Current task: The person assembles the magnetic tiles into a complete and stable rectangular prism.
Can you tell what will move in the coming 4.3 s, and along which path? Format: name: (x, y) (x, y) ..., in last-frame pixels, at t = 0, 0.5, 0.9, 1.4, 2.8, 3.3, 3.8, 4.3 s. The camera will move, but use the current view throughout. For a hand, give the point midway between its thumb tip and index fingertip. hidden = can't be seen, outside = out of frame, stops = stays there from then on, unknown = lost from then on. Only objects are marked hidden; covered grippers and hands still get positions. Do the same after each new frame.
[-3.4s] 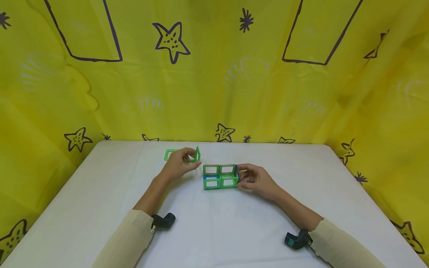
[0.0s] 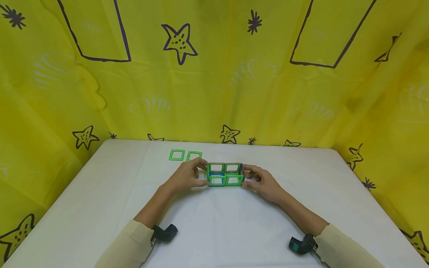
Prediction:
left hand: (211, 176) (212, 176) (212, 176) (208, 174) (199, 159) stops

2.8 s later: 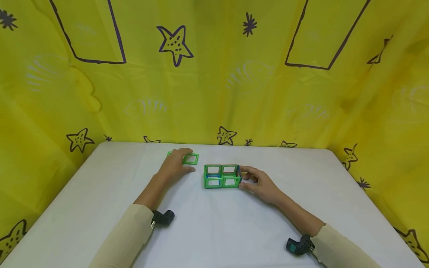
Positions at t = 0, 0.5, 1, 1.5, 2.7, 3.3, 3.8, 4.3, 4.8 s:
green square magnetic tile: (191, 159) (191, 159) (191, 161) (192, 161) (197, 157) (204, 160) (209, 163) (212, 167) (213, 168)
left hand: (196, 160) (195, 159) (196, 161) (196, 162) (202, 158) (208, 161) (214, 166) (216, 168) (218, 170)

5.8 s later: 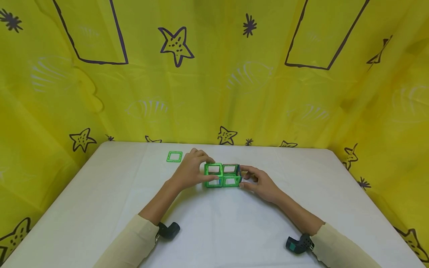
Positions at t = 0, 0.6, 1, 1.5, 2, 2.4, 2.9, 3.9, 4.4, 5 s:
left hand: (219, 172) (219, 172) (219, 170) (214, 160) (207, 155) (204, 155) (192, 154) (177, 157) (177, 158) (178, 161)

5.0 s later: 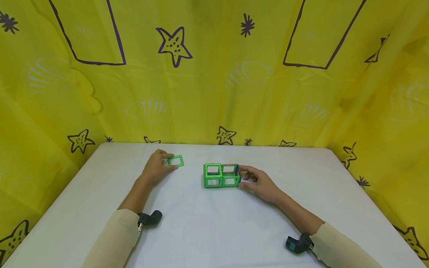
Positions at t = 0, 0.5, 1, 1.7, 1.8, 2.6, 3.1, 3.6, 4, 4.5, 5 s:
green square magnetic tile: (176, 161) (179, 161) (183, 158) (192, 157) (193, 157) (205, 158) (214, 160) (221, 162) (225, 165) (229, 166) (232, 168)
left hand: (177, 162) (180, 162) (185, 160) (194, 158) (196, 159) (208, 160) (216, 162) (223, 164) (228, 166) (232, 167) (235, 168)

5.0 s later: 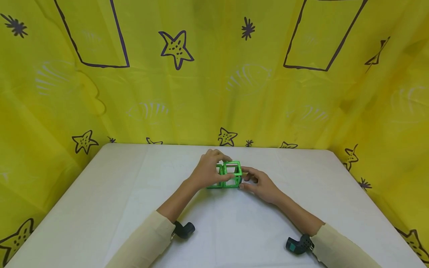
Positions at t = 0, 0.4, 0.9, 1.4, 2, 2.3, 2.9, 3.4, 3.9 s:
left hand: (236, 169) (237, 170) (236, 171) (236, 172) (236, 171) (235, 170) (221, 171) (211, 179) unknown

